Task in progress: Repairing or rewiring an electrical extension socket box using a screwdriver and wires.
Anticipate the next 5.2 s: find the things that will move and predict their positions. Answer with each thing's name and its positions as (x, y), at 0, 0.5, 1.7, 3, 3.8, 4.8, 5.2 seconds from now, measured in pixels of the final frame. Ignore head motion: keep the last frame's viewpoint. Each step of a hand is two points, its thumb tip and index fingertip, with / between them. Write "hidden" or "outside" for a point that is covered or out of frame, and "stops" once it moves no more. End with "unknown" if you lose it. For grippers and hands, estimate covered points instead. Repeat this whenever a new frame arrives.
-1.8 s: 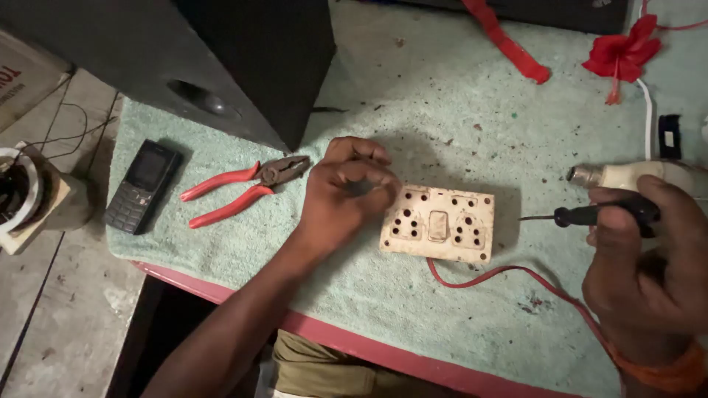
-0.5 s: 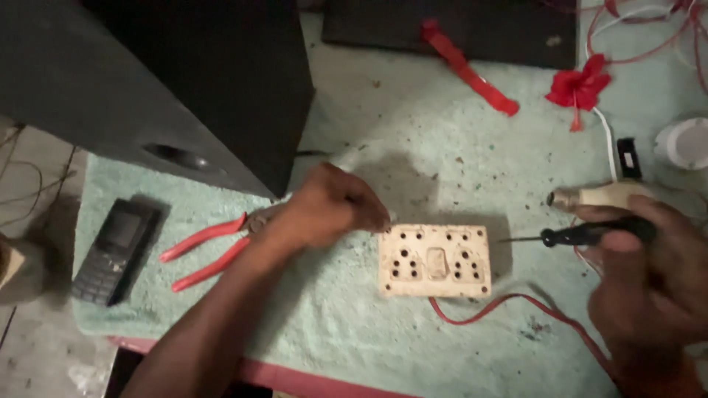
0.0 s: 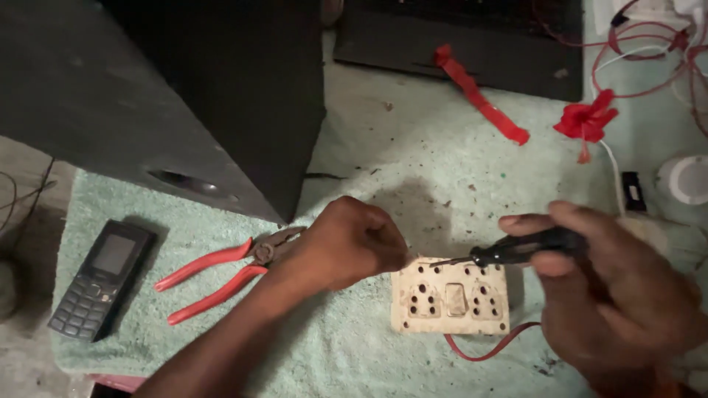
black-handled screwdriver: (507, 252) (489, 258) (484, 253) (474, 255) (470, 259) (467, 255) (476, 247)
left hand: (399, 260)/(395, 258) (399, 262)/(400, 261) (399, 275)/(409, 263) (397, 272)/(408, 261) stops
right hand: (542, 249)/(568, 205) (520, 261)/(543, 223) (518, 252)/(536, 211) (483, 257)/(514, 235) (482, 259)/(508, 229) (474, 260)/(497, 227) (492, 250)/(522, 208)

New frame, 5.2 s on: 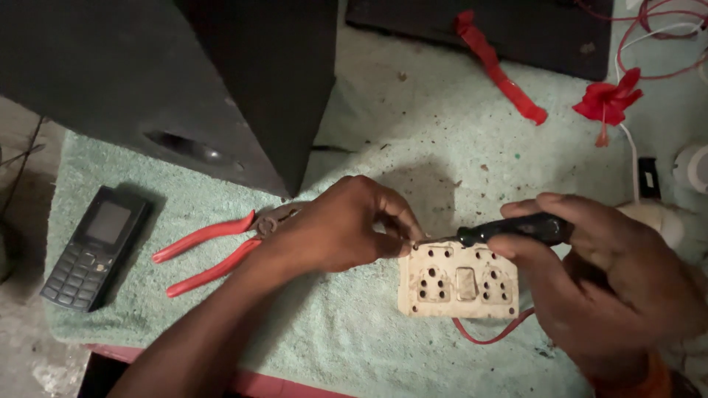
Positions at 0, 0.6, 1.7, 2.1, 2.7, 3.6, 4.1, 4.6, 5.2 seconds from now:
black-handled screwdriver: (491, 232) (504, 250) (502, 277) (500, 274) (470, 245) (476, 244) (466, 262) (463, 266) (459, 262)
left hand: (404, 251)/(416, 243) (407, 248)/(417, 238) (409, 247)/(420, 237) (409, 246)/(417, 242) (405, 250)/(417, 238) (401, 255)/(414, 241) (405, 257)/(415, 245) (407, 261)/(419, 249) (432, 266)/(433, 254)
right hand: (508, 236)/(545, 192) (521, 261)/(551, 235) (562, 326)/(561, 271) (524, 331)/(543, 262) (490, 256)/(501, 207) (473, 243)/(520, 208) (494, 254)/(485, 230) (428, 281)/(470, 246) (465, 267)/(457, 198)

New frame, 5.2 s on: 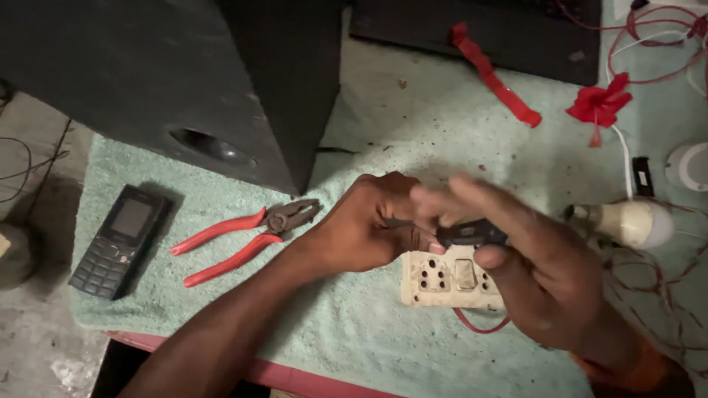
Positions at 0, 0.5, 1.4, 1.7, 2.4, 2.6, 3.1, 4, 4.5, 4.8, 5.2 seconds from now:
cream extension socket box: (460, 273) (456, 272) (460, 275) (461, 276) (458, 275) (456, 275) (455, 275) (455, 274) (445, 275) (443, 273) (456, 274)
black-handled screwdriver: (462, 234) (459, 233) (468, 225) (456, 239) (447, 224) (447, 232) (441, 227) (434, 230) (447, 228) (452, 225) (582, 231)
left hand: (438, 252)/(438, 241) (439, 251)/(434, 235) (444, 248)/(439, 234) (441, 244)/(445, 235) (434, 242)/(430, 234) (431, 245)/(430, 236) (430, 245)/(425, 238) (430, 244)/(430, 234) (429, 243)/(424, 239) (426, 239)/(422, 236) (428, 230)/(428, 223)
right hand: (467, 238)/(460, 178) (457, 247)/(463, 200) (473, 227)/(494, 165) (469, 243)/(468, 214) (465, 231)/(430, 176) (454, 236)/(448, 205) (448, 248)/(431, 183) (445, 222)/(428, 206) (423, 230)/(445, 212) (426, 226)/(445, 212) (649, 217)/(639, 196)

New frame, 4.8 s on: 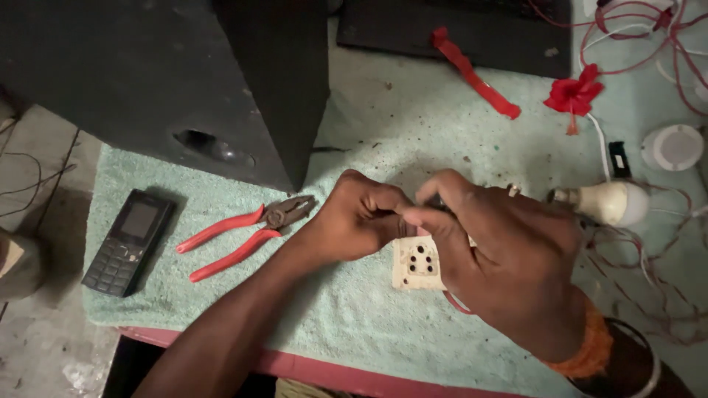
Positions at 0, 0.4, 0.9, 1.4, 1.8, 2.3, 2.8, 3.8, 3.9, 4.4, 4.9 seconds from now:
cream extension socket box: (434, 259) (446, 259) (451, 266) (476, 220) (445, 212) (429, 203) (430, 206) (469, 242) (469, 243) (469, 230) (472, 234)
black-handled screwdriver: (433, 202) (551, 201) (642, 230) (607, 245) (624, 309) hidden hidden (586, 186) (571, 220) hidden hidden
left hand: (417, 227)/(413, 224) (418, 218)/(418, 213) (405, 289)/(429, 232) (426, 265)/(436, 191) (397, 245)/(405, 176) (367, 238)/(394, 169) (374, 233)/(396, 170) (431, 285)/(452, 201) (431, 295)/(446, 192) (427, 286)/(455, 190) (432, 283)/(457, 191)
right hand: (409, 205)/(425, 191) (606, 182)/(599, 165) (679, 173)/(657, 176) (651, 198)/(618, 196) (640, 204)/(622, 212) (563, 228)/(541, 218) (529, 229)/(522, 215) (533, 165)/(544, 152) (517, 196)/(523, 182) (449, 273)/(445, 255) (456, 278)/(442, 258)

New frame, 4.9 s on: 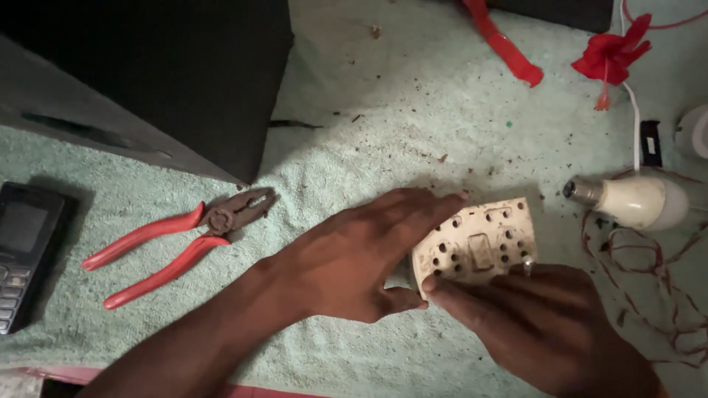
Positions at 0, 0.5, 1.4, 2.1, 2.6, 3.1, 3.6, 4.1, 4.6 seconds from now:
black-handled screwdriver: hidden hidden hidden (660, 330) (628, 292) (597, 301) (540, 357) (524, 358) (517, 326)
left hand: (423, 305)/(460, 194) (423, 303)/(457, 195) (420, 306)/(459, 199) (427, 310)/(452, 197) (429, 314)/(459, 199) (432, 324)/(461, 209) (433, 322)/(453, 218) (433, 324)/(452, 222) (431, 318)/(452, 199)
right hand: (455, 307)/(440, 287) (458, 336)/(437, 286) (456, 315)/(445, 291) outside (688, 290)/(681, 242) (602, 294)/outside (507, 358)/(635, 359) (494, 354)/(569, 362) (489, 334)/(529, 323)

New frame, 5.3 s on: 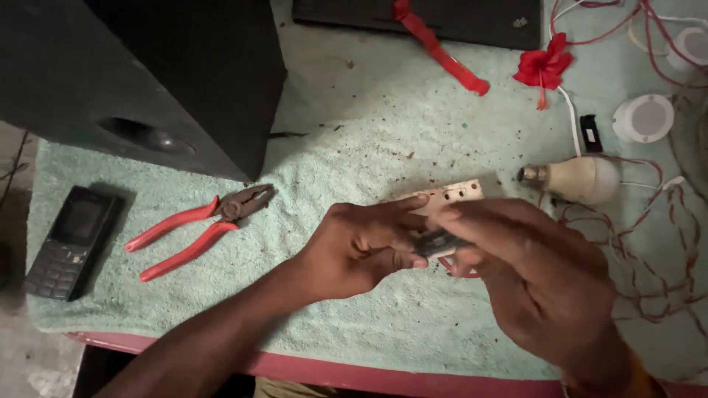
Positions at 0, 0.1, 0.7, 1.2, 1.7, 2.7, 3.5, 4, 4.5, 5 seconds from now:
cream extension socket box: (445, 207) (444, 204) (438, 208) (439, 212) (444, 209) (439, 218) (438, 224) stops
black-handled screwdriver: (437, 243) (438, 249) (448, 232) (441, 258) (431, 259) hidden (436, 257) (447, 239) (444, 262) (439, 254)
left hand: (419, 264)/(421, 255) (413, 260)/(416, 260) (421, 265)/(420, 256) (414, 271)/(422, 245) (420, 269)/(428, 249) (426, 274)/(423, 256) (400, 276)/(413, 159) (399, 277)/(412, 161) (401, 275)/(421, 172) (395, 273)/(422, 177)
right hand: (469, 247)/(451, 218) (443, 251)/(446, 219) (423, 248)/(458, 201) (432, 259)/(458, 222) (458, 259)/(435, 231) (468, 268)/(436, 260) (476, 238)/(455, 218) (451, 235)/(478, 196) (442, 265)/(457, 227) (429, 250)/(446, 231)

